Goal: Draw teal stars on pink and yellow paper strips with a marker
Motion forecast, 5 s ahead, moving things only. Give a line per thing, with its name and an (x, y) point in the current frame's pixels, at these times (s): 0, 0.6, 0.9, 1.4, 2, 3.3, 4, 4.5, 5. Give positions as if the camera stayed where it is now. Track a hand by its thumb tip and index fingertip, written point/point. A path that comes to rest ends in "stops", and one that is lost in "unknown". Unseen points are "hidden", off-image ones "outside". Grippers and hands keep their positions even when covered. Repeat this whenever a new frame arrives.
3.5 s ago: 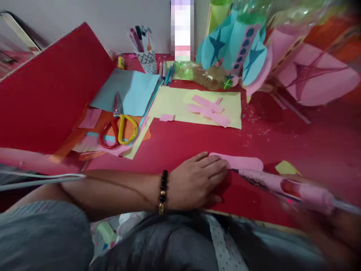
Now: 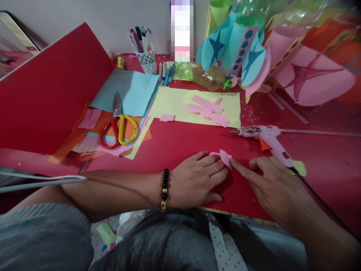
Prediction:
left hand: (225, 200)/(229, 170) (215, 192)/(223, 168) (213, 192)/(213, 170) (215, 183)/(222, 159) (217, 185)/(225, 163) (217, 185)/(225, 164) stops
right hand: (251, 177)/(231, 160) (255, 176)/(230, 161) (257, 176)/(230, 162) (256, 176)/(231, 163) (254, 176)/(230, 162) (254, 177)/(231, 162) (258, 178)/(231, 165) (256, 179)/(231, 165) (252, 172)/(230, 158)

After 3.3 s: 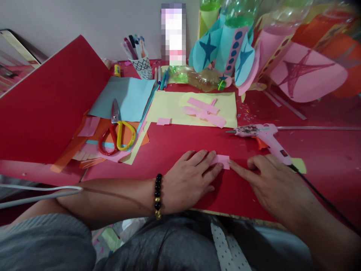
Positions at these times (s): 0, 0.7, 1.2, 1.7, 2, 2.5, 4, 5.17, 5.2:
left hand: (215, 187)/(223, 165) (216, 186)/(223, 166) (217, 186)/(223, 167) (216, 186)/(224, 167) (216, 184)/(223, 167) (216, 186)/(223, 167) (214, 184)/(222, 169) (219, 167)/(214, 169) (219, 167)/(215, 169)
right hand: (253, 176)/(229, 162) (258, 177)/(230, 165) (255, 178)/(229, 166) (250, 171)/(228, 158) (255, 180)/(230, 167) (249, 170)/(229, 157) (235, 162)/(228, 153) (228, 166)/(227, 173) (228, 165)/(226, 173)

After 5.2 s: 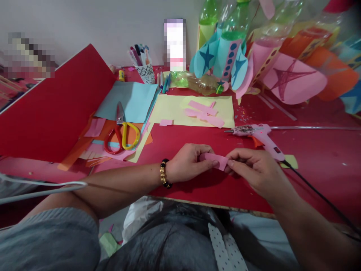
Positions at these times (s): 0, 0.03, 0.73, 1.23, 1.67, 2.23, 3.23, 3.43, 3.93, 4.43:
rounded pink paper strip: (215, 160) (215, 160) (216, 163) (216, 161) (215, 160) (216, 159) (221, 155) (221, 156) (221, 163) (221, 168)
left hand: (219, 163)/(214, 165) (219, 163)/(215, 165) (219, 165)/(214, 168) (220, 164)/(213, 167) (220, 163)/(213, 167) (218, 161)/(213, 166) (216, 144)/(217, 161) (215, 144)/(217, 160) (221, 153)/(216, 164) (220, 156)/(216, 167)
right hand: (227, 161)/(226, 168) (227, 161)/(225, 168) (229, 162)/(228, 169) (227, 165)/(226, 170) (227, 166)/(227, 172) (225, 169)/(229, 174) (228, 160)/(229, 168) (228, 160)/(228, 167) (227, 159)/(225, 164) (225, 164)/(217, 157)

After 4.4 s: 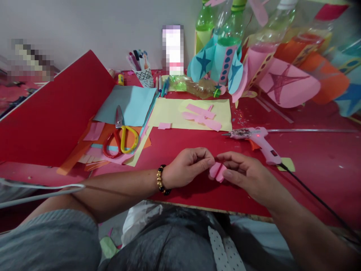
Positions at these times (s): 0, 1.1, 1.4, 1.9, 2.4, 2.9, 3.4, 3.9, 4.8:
left hand: (217, 160)/(213, 171) (219, 170)/(214, 169) (220, 170)/(215, 168) (215, 172)/(215, 173) (215, 171)/(213, 171) (217, 171)/(219, 171) (218, 170)/(215, 174) (220, 167)/(211, 171) (220, 167)/(210, 171)
right hand: (222, 168)/(214, 160) (226, 170)/(223, 169) (222, 170)/(222, 166) (222, 171)/(219, 171) (222, 171)/(217, 169) (221, 171)/(221, 172) (221, 171)/(219, 171) (220, 170)/(220, 166) (222, 169)/(221, 169)

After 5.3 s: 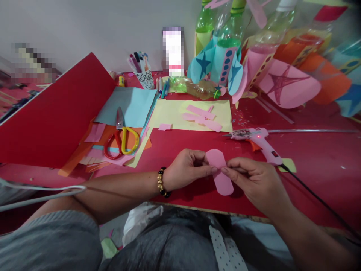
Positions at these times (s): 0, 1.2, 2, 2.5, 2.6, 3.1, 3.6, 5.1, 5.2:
rounded pink paper strip: (219, 171) (216, 167) (218, 174) (221, 172) (221, 172) (219, 164) (218, 157) (222, 166) (222, 166)
left hand: (222, 171)/(217, 172) (219, 167)/(216, 170) (217, 173)/(219, 173) (219, 174)/(211, 177) (217, 173)/(209, 177) (218, 163)/(210, 169) (213, 153)/(208, 160) (221, 168)/(212, 167) (222, 167)/(213, 166)
right hand: (223, 169)/(222, 171) (221, 174)/(219, 166) (221, 175)/(220, 173) (223, 170)/(229, 175) (222, 169)/(230, 175) (225, 170)/(225, 153) (226, 184)/(228, 153) (235, 172)/(226, 169) (236, 174)/(225, 167)

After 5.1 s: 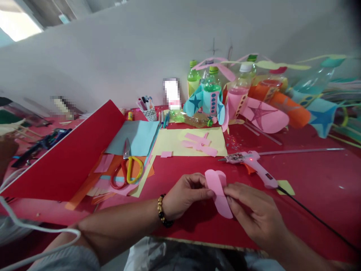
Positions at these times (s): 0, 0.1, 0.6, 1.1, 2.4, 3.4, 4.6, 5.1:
rounded pink paper strip: (218, 192) (218, 192) (214, 183) (215, 184) (215, 188) (216, 192) (216, 194) (218, 197)
right hand: (232, 198)/(222, 195) (232, 199)/(220, 193) (224, 197)/(226, 178) (220, 197)/(219, 197) (222, 197)/(223, 207) (221, 196)/(223, 206) (222, 200)/(218, 189) (227, 192)/(217, 191)

